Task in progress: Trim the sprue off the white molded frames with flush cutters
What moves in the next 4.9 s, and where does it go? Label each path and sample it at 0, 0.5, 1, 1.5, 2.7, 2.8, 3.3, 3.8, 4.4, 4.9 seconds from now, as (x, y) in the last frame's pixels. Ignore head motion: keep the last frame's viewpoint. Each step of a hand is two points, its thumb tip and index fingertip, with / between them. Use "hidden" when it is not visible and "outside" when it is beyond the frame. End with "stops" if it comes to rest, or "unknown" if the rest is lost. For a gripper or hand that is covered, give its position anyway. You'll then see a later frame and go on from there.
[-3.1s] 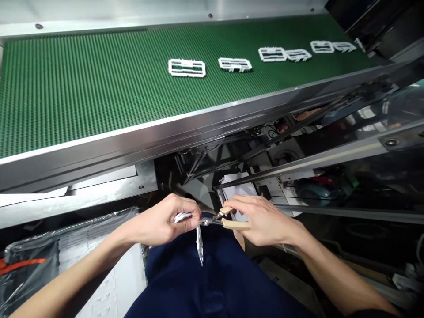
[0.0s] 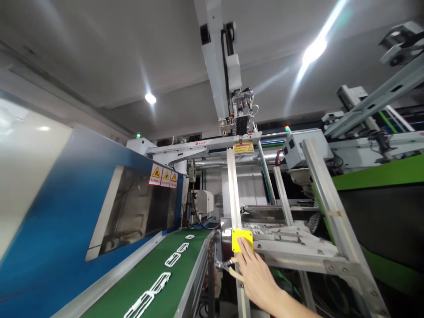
flush cutters with tan handles: (229, 267) (228, 270) outside hidden hidden hidden hidden hidden hidden hidden

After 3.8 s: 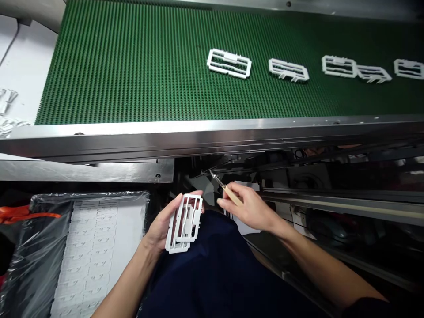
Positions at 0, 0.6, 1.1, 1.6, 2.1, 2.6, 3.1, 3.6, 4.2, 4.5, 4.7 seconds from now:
flush cutters with tan handles: (227, 190) (229, 185) (232, 181) (221, 185) (233, 179) (227, 185) (197, 200) (220, 34) (207, 187) (211, 195) (213, 198)
stack of white molded frames: (176, 231) (180, 214) (189, 223) (195, 225) (190, 231) (194, 224) (191, 215) (184, 218) (139, 247) (152, 241) (145, 235)
white molded frame: (189, 218) (228, 202) (212, 210) (211, 209) (234, 210) (221, 216) hidden hidden hidden hidden hidden
white molded frame: (229, 64) (229, 64) (229, 64) (229, 64) (229, 64) (229, 64) (229, 64) (216, 57) (181, 211) (190, 214) (194, 217)
left hand: (184, 195)/(199, 194) (191, 188)/(189, 191) (201, 190)/(205, 195) (213, 192)/(209, 201) (205, 193)/(206, 199) (203, 189)/(204, 196) (195, 192)/(199, 198) (187, 205)/(186, 209) (150, 201)/(166, 197) (170, 203)/(176, 207) (174, 204)/(175, 209)
right hand: (218, 203)/(227, 204) (223, 195)/(226, 192) (220, 200)/(221, 195) (211, 204)/(212, 197) (228, 204)/(218, 195) (216, 208)/(213, 199) (204, 211)/(202, 206) (229, 64)/(235, 48) (196, 216)/(203, 205) (198, 216)/(204, 209) (201, 218)/(207, 211)

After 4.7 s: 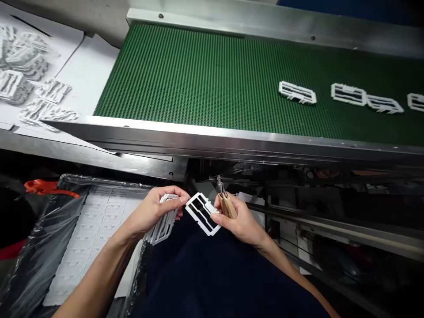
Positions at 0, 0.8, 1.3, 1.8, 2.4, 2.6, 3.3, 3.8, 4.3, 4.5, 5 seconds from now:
flush cutters with tan handles: (225, 200) (216, 218) (228, 224) (233, 224) (247, 206) (240, 213) (235, 212) (238, 194) (227, 207) (225, 210) (218, 209)
stack of white molded frames: (162, 221) (179, 229) (183, 227) (191, 224) (192, 235) (189, 231) (190, 232) (188, 221) (184, 215) stops
white molded frame: (205, 214) (200, 242) (201, 245) (207, 250) (208, 238) (201, 229) (202, 231) (197, 215) (192, 206) stops
left hand: (190, 198)/(189, 203) (199, 214)/(198, 221) (206, 217)/(202, 225) (212, 217)/(206, 228) (211, 222)/(215, 215) (203, 202)/(214, 209) (203, 206)/(215, 214) (194, 190)/(208, 195) (184, 183)/(199, 185) stops
right hand: (212, 216)/(217, 210) (209, 239)/(210, 226) (245, 231)/(232, 220) (260, 228)/(256, 226) (253, 217)/(260, 217) (249, 219)/(245, 214) (251, 219)/(246, 214) (237, 206)/(240, 207) (221, 221)/(225, 223) (217, 222)/(220, 225) (207, 224)/(210, 223)

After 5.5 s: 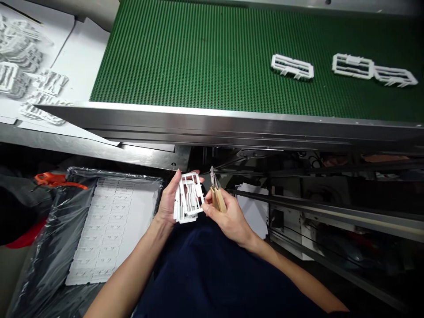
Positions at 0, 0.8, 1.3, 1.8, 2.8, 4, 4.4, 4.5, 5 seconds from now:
flush cutters with tan handles: (217, 193) (215, 192) (216, 191) (215, 186) (204, 196) hidden hidden (135, 194) (127, 142)
stack of white molded frames: (184, 202) (183, 199) (183, 200) (185, 201) (186, 195) hidden hidden (108, 205) (12, 126)
left hand: (181, 172)/(197, 172) (174, 168)/(195, 171) (175, 169)/(193, 171) (196, 169)/(197, 182) (186, 167)/(191, 172) unknown
right hand: (205, 206)/(208, 203) (202, 205)/(206, 201) (203, 207)/(207, 202) (210, 195)/(204, 199) (195, 200)/(202, 197) unknown

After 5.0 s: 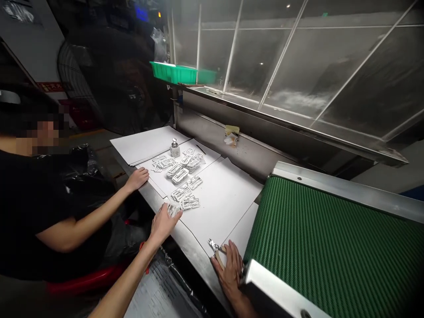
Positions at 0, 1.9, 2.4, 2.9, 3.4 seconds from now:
stack of white molded frames: (172, 211) hidden outside (175, 297) (173, 292)
left hand: (181, 210)/(174, 208) (142, 282)/(148, 294) outside (167, 291)/(168, 296) (173, 297)/(172, 302)

